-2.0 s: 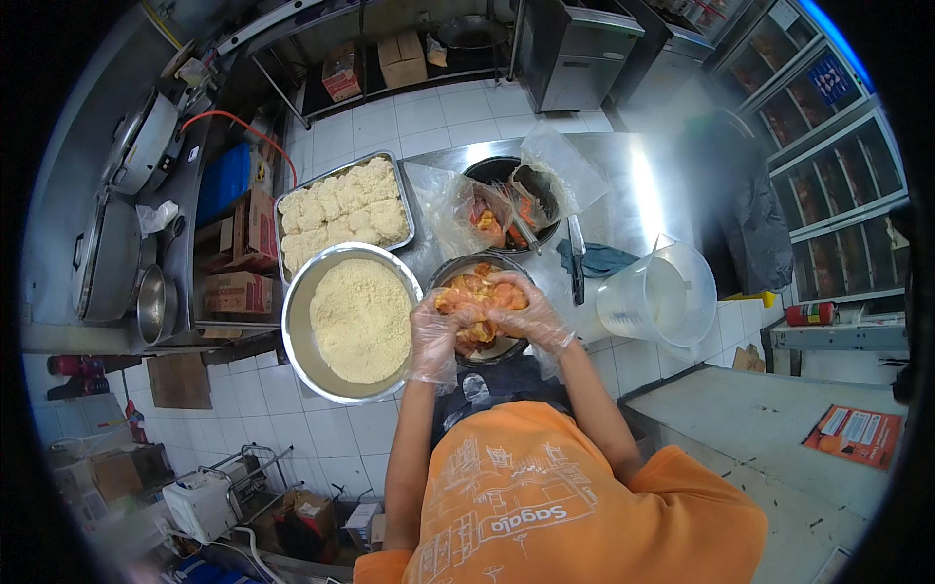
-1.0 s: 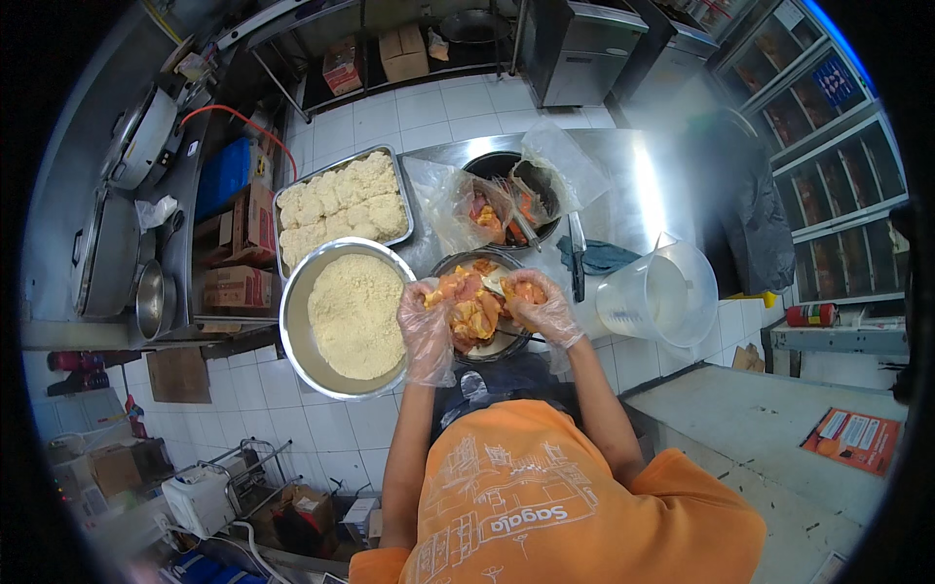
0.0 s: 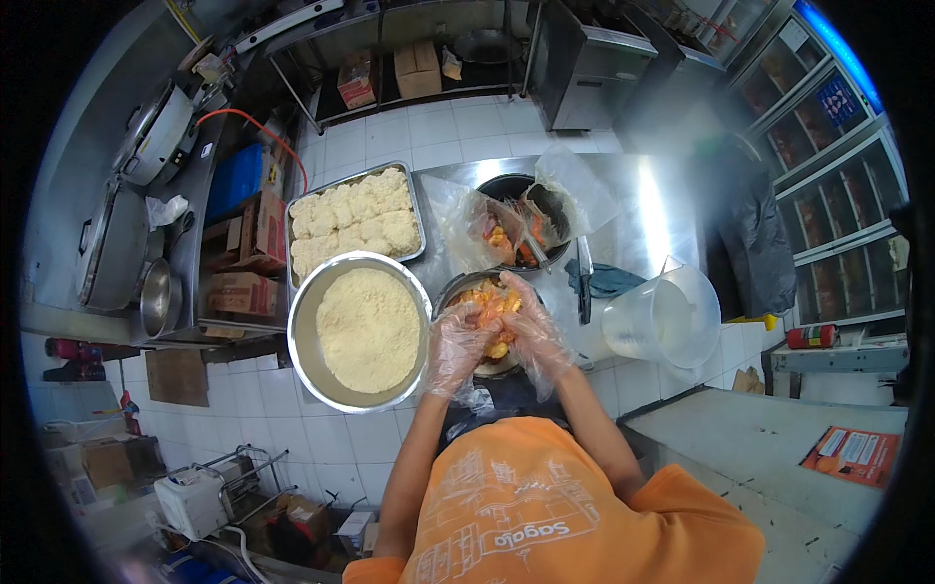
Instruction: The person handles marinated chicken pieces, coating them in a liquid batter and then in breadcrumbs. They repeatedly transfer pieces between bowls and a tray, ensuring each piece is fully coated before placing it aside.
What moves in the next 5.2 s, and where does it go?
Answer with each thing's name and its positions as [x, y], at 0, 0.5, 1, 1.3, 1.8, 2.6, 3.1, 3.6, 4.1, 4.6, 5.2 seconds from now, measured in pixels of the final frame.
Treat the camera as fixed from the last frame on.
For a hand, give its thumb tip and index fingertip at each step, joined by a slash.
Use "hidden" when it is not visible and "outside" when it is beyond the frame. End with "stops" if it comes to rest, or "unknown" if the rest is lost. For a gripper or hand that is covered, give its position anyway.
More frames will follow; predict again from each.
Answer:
orange marinated chicken piece: [497, 239] [497, 239] [497, 239] [497, 239] [497, 239] [497, 239] [503, 231] [509, 222] [515, 215] [517, 218] [498, 301]
left hand: [501, 322]/[486, 311] [490, 328]/[482, 317] [482, 329]/[462, 320] [482, 339]/[461, 327] [489, 331]/[479, 317] [481, 321]/[476, 309] [477, 332]/[476, 330] [462, 342]/[461, 337] [473, 335]/[473, 331] [486, 328]/[487, 326] [494, 327]/[487, 304]
right hand: [504, 318]/[499, 282] [509, 310]/[500, 284] [504, 315]/[497, 304] [496, 319]/[492, 316] [526, 308]/[525, 290] [513, 316]/[511, 294] [488, 237]/[484, 230] [485, 248]/[484, 234] [512, 226]/[522, 206] [513, 228]/[519, 207] [489, 317]/[496, 297]

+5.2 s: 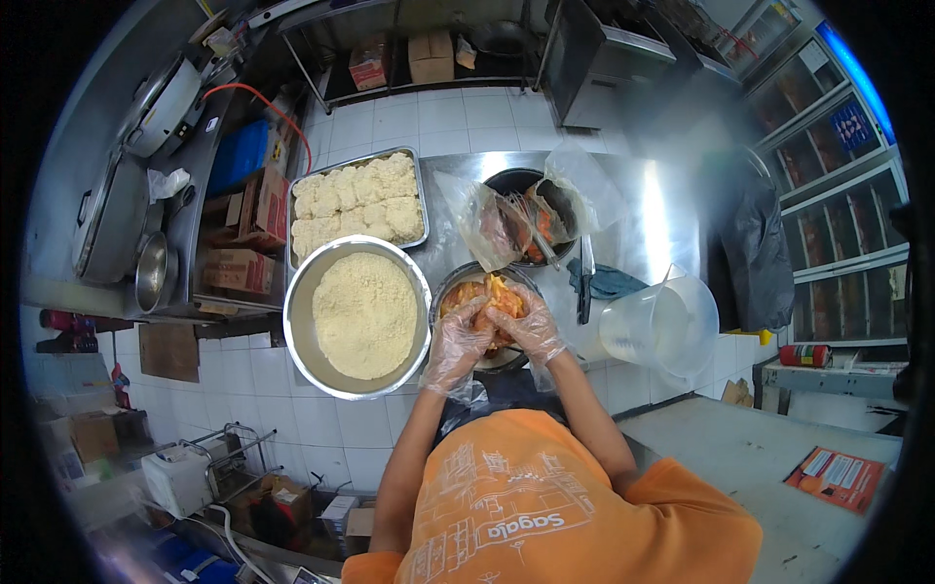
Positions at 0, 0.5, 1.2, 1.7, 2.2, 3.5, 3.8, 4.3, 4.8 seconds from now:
orange marinated chicken piece: [500, 296] [500, 306] [490, 314] [515, 304] [489, 306] [485, 312] [483, 318] [478, 317] [474, 315]
left hand: [494, 321]/[488, 298] [481, 310]/[480, 298] [470, 302]/[478, 303] [482, 305]/[476, 302] [488, 311]/[485, 303] [456, 306]/[458, 307] [446, 307]/[447, 317] [440, 304]/[446, 299] [442, 310]/[441, 301]
right hand: [489, 311]/[497, 291] [496, 311]/[501, 291] [499, 308]/[497, 292] [525, 304]/[533, 294] [490, 334]/[495, 298] [505, 310]/[514, 295] [505, 312]/[516, 296] [523, 290]/[506, 286] [499, 317]/[501, 293]

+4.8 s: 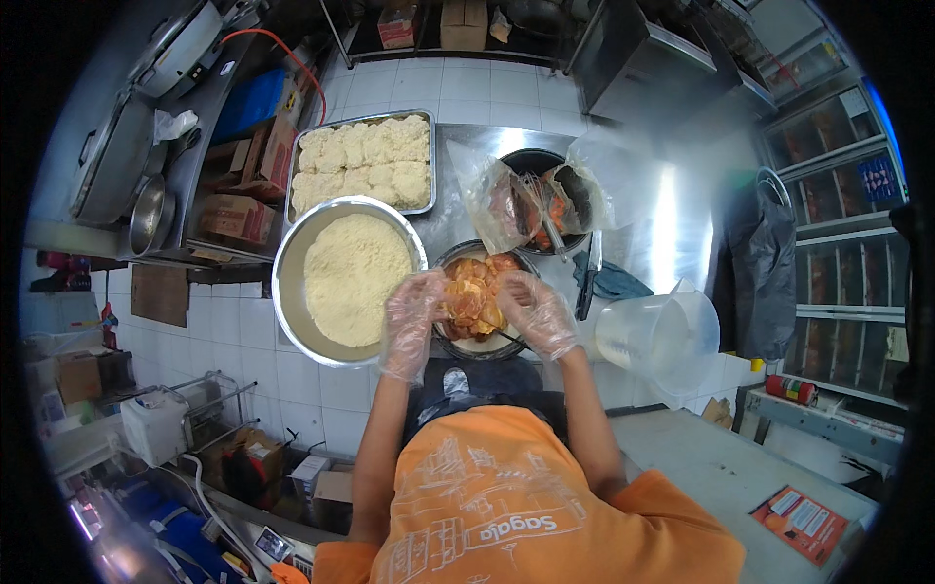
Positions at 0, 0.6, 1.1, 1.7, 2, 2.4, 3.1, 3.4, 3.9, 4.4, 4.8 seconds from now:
metal tongs: [517, 342] [520, 324] [503, 366] [470, 350] [489, 341] [477, 314] [463, 329] [456, 312] [454, 324] [496, 315] [509, 312]
left hand: [437, 287]/[437, 277] [323, 304]/[318, 300] [318, 297]/[315, 286] [319, 305]/[320, 293] stops
right hand: [496, 302]/[501, 277] [539, 341]/[537, 315] [519, 424]/[533, 402] [483, 390]/[485, 393] [500, 379]/[503, 380] [485, 353]/[491, 353] [482, 365]/[488, 367] [470, 342]/[478, 342] [471, 357]/[479, 357] [506, 340]/[516, 343] [519, 340]/[529, 339]

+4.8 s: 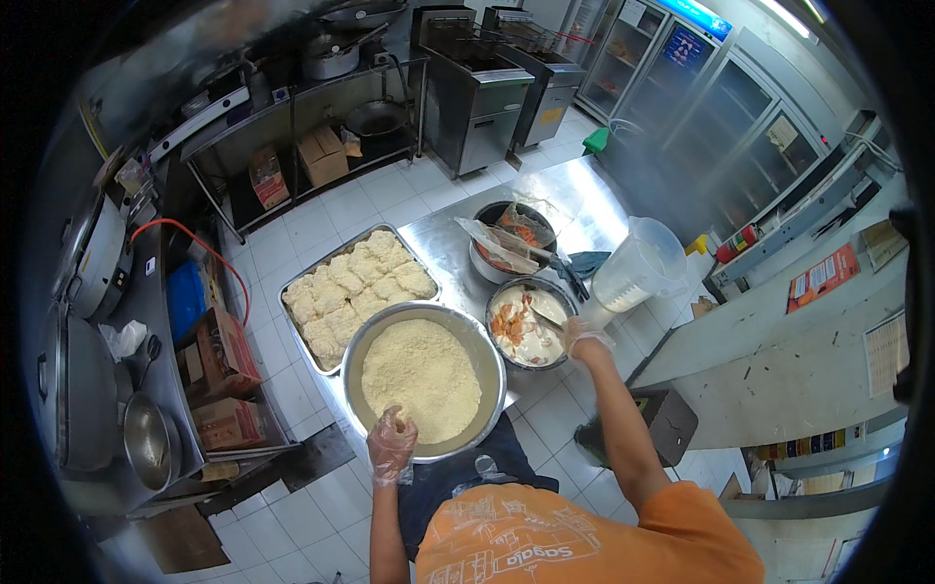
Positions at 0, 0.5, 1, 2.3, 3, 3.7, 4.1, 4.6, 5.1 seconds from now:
metal tongs: [549, 320] [542, 334] [540, 347] [553, 359] [562, 341] [582, 353] [569, 344] [549, 355] [568, 348]
right hand: [569, 333]/[571, 331] [565, 357]/[567, 355] [565, 357]/[569, 354] [584, 363]/[589, 356] [583, 364]/[586, 361] [587, 385]/[603, 371] [575, 372]/[578, 375] [566, 392]/[571, 382] [579, 392]/[585, 376]

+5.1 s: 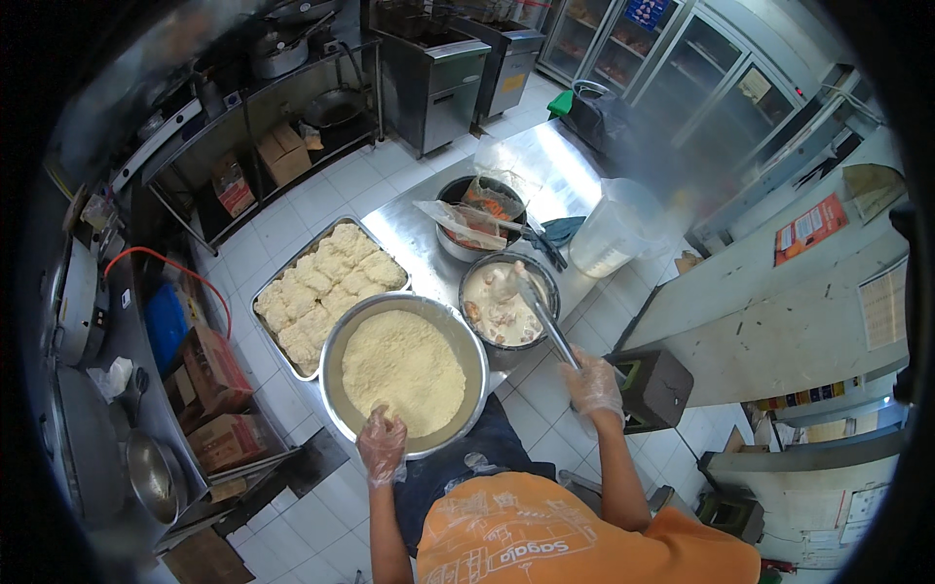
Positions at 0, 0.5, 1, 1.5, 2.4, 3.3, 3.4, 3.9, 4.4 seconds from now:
metal tongs: [549, 323] [548, 327] [571, 320] [540, 351] [524, 323] stops
batter-coated chicken piece: [505, 283] [513, 286] [535, 281] [461, 320] [408, 357] [414, 372] [410, 374] [408, 377] [406, 382]
left hand: [397, 419]/[386, 408] [397, 420]/[387, 409] [397, 418]/[388, 411] [404, 415]/[394, 415] [435, 401]/[376, 387] [385, 404]/[364, 388] [385, 407]/[365, 391] [424, 398]/[393, 393] [417, 382]/[405, 372]
right hand: [565, 369]/[570, 351] [562, 369]/[568, 353] [584, 361]/[593, 343] [569, 400]/[566, 382] [432, 375]/[445, 358] [398, 391]/[394, 365] [390, 393]/[384, 364] [416, 350]/[423, 328] [447, 329]/[437, 335]

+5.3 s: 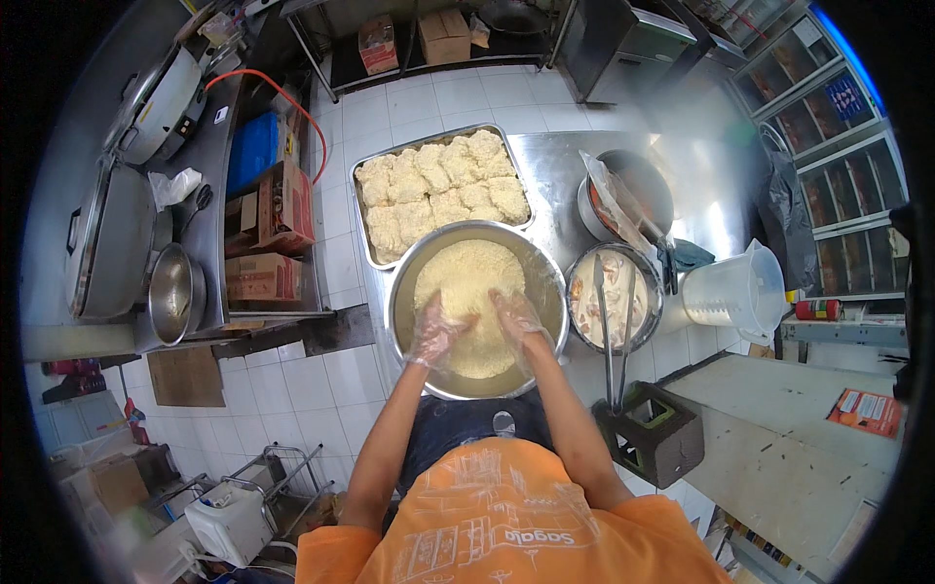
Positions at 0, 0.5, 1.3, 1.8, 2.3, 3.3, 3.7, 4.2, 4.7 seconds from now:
metal tongs: [615, 326] [615, 326] [615, 326] [615, 326] [615, 326] [615, 326] [615, 326] [616, 301] [602, 327]
batter-coated chicken piece: [467, 302] [481, 338] [471, 303] [472, 304] [497, 312] [436, 218] [457, 164] [491, 157] [491, 157]
left hand: [478, 324]/[442, 289] [500, 369]/[470, 332] [439, 333]/[424, 310] [472, 326]/[453, 316] [486, 307]/[479, 304] [491, 351]/[474, 332] [489, 350]/[474, 328] [450, 345]/[452, 328] [445, 340]/[446, 325]
right hand: [490, 292]/[509, 291] [495, 321]/[502, 329] [440, 308]/[452, 278] [498, 293]/[509, 273] [508, 322]/[494, 335] [439, 188]/[428, 189] [447, 176]/[446, 176] [605, 326]/[634, 313] [593, 360]/[611, 350]

